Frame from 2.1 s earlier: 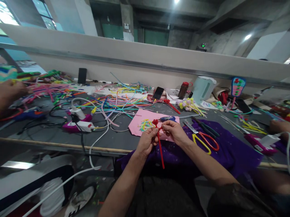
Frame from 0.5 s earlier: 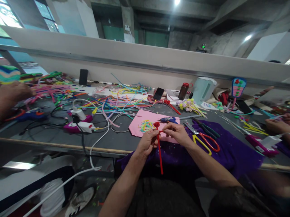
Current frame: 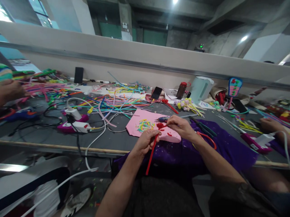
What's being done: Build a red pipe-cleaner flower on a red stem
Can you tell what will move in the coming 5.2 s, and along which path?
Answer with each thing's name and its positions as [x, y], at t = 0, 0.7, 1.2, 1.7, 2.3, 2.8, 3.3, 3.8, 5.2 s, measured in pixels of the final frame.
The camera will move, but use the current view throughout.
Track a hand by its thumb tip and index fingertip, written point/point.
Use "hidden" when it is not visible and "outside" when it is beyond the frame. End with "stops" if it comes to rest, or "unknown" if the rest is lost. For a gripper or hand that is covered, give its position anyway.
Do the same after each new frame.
right hand: [168, 126]/[166, 127] [169, 127]/[167, 129] [168, 128]/[167, 130] [168, 126]/[164, 126] [165, 132]/[166, 132] [168, 129]/[167, 131] [168, 129]/[167, 133] [167, 129]/[167, 132] [165, 129]/[165, 132]

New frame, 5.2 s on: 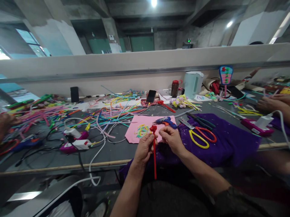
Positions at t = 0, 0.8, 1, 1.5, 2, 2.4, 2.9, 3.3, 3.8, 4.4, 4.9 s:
red pipe-cleaner flower with stem: [155, 147] [157, 146] [157, 147] [155, 148] [151, 147] [148, 148] [153, 148] stops
left hand: [154, 135]/[157, 137] [157, 137]/[158, 143] [157, 137]/[158, 144] [156, 136]/[158, 140] [151, 134]/[154, 135] [150, 134]/[152, 137] [152, 134]/[155, 137] [153, 135]/[155, 137] [154, 135]/[156, 138] [156, 136]/[156, 139] [153, 134]/[154, 139]
right hand: [160, 132]/[161, 135] [158, 134]/[160, 137] [159, 134]/[160, 138] [159, 133]/[158, 137] [163, 132]/[160, 130] [166, 133]/[168, 139] [160, 134]/[155, 131] [159, 136]/[153, 133] [159, 137]/[153, 134] [159, 136]/[155, 136] [158, 138]/[152, 135]

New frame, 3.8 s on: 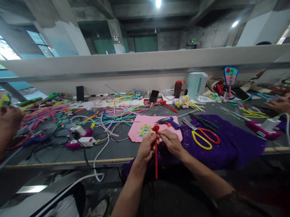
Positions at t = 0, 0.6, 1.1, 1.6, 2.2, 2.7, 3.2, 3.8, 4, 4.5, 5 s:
red pipe-cleaner flower with stem: [156, 148] [158, 148] [157, 146] [157, 146] [156, 148] [158, 145] [157, 144] [156, 145] [156, 144] [155, 141] [159, 143]
right hand: [161, 136]/[156, 133] [162, 135]/[158, 136] [161, 137]/[155, 134] [161, 136]/[158, 137] [159, 134]/[160, 136] [160, 134]/[160, 138] [159, 135]/[156, 136] [159, 136]/[155, 137] [159, 135]/[155, 137] [162, 131]/[163, 137] [163, 129]/[162, 135]

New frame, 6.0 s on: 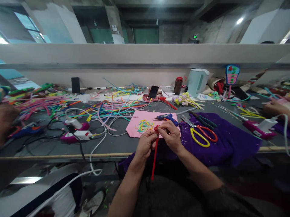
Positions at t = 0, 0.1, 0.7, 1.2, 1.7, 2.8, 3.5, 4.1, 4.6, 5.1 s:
red pipe-cleaner flower with stem: [156, 148] [155, 150] [154, 146] [154, 147] [152, 144] [154, 143] [154, 143] [154, 143] [151, 144] [154, 140]
left hand: [159, 135]/[156, 137] [159, 135]/[156, 138] [155, 132]/[155, 135] [158, 134]/[156, 137] [156, 133]/[154, 134] [157, 135]/[156, 134] [157, 136]/[157, 135] [156, 134]/[154, 134] [153, 132]/[151, 133] [154, 130]/[151, 130]
right hand: [160, 129]/[159, 129] [160, 129]/[159, 129] [158, 132]/[158, 133] [158, 132]/[160, 133] [162, 128]/[159, 129] [163, 127]/[161, 132] [162, 127]/[162, 132] [165, 124]/[161, 131] [159, 130]/[161, 138] [156, 134]/[156, 138]

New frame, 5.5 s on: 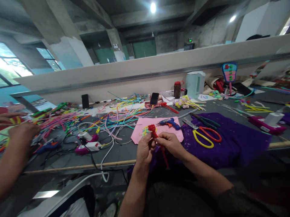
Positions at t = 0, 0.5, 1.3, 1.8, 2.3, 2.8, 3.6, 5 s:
red pipe-cleaner flower with stem: [157, 142] [158, 142] [157, 144] [153, 147] [150, 146] [149, 145] [150, 145] [154, 143]
right hand: [157, 140]/[156, 143] [156, 141]/[156, 144] [159, 137]/[157, 140] [166, 133]/[171, 140] [178, 126]/[177, 128] [159, 136]/[157, 135] [160, 130]/[158, 128] [162, 131]/[161, 131]

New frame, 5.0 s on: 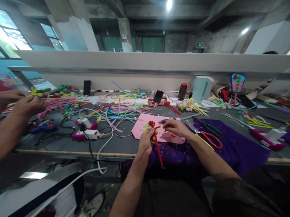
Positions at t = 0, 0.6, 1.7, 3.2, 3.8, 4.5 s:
left hand: [155, 128]/[156, 133] [156, 129]/[157, 132] [154, 129]/[154, 131] [153, 129]/[153, 131] [158, 127]/[158, 131] [161, 127]/[161, 131]
right hand: [165, 129]/[164, 129] [167, 126]/[163, 126] [170, 123]/[169, 124] [170, 123]/[167, 123] [167, 123]/[165, 126] [166, 129]/[165, 129]

